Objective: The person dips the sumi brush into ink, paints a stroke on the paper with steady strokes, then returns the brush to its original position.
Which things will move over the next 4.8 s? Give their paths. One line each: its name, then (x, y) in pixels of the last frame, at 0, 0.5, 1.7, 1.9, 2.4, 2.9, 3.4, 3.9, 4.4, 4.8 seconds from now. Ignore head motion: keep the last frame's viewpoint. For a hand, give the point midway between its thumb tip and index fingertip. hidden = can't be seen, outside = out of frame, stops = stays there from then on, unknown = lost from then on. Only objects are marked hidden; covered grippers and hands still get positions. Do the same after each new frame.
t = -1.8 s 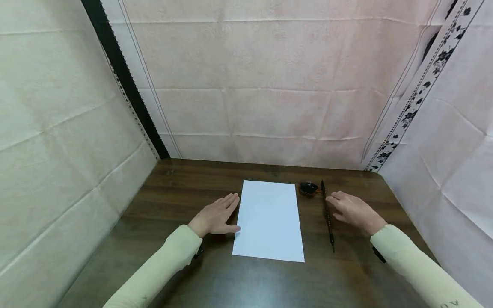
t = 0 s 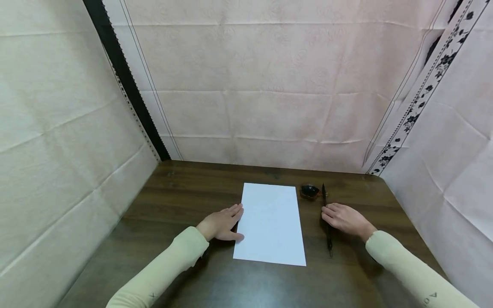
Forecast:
dark sumi calligraphy brush: (327, 216) (326, 212) (349, 161) (355, 154) (353, 160) (342, 170) (335, 172) stops
right hand: (325, 215) (326, 210) (339, 163) (345, 156) (344, 162) (334, 172) (325, 175) stops

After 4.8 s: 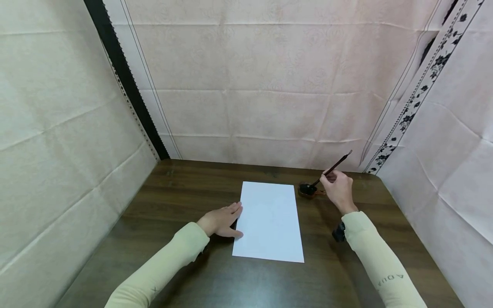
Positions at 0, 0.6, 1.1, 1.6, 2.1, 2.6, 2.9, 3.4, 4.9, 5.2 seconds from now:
right hand: (321, 175) (322, 173) (321, 172) (325, 171) stops

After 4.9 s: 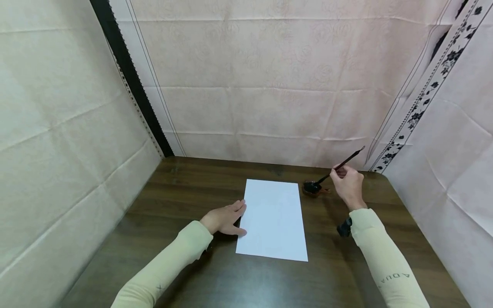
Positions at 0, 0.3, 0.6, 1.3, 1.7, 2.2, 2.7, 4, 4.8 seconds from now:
dark sumi calligraphy brush: (338, 168) (340, 167) (344, 161) (338, 150) (315, 154) (293, 169) (283, 184) (278, 191) (286, 188)
right hand: (331, 169) (333, 169) (336, 163) (326, 154) (305, 157) (283, 172) (274, 187) (270, 195) (279, 193)

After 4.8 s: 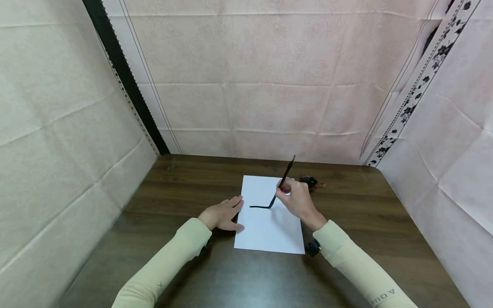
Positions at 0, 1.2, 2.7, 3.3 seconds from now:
dark sumi calligraphy brush: (282, 183) (304, 169) (325, 191) (326, 202)
right hand: (275, 189) (297, 175) (322, 192) (326, 201)

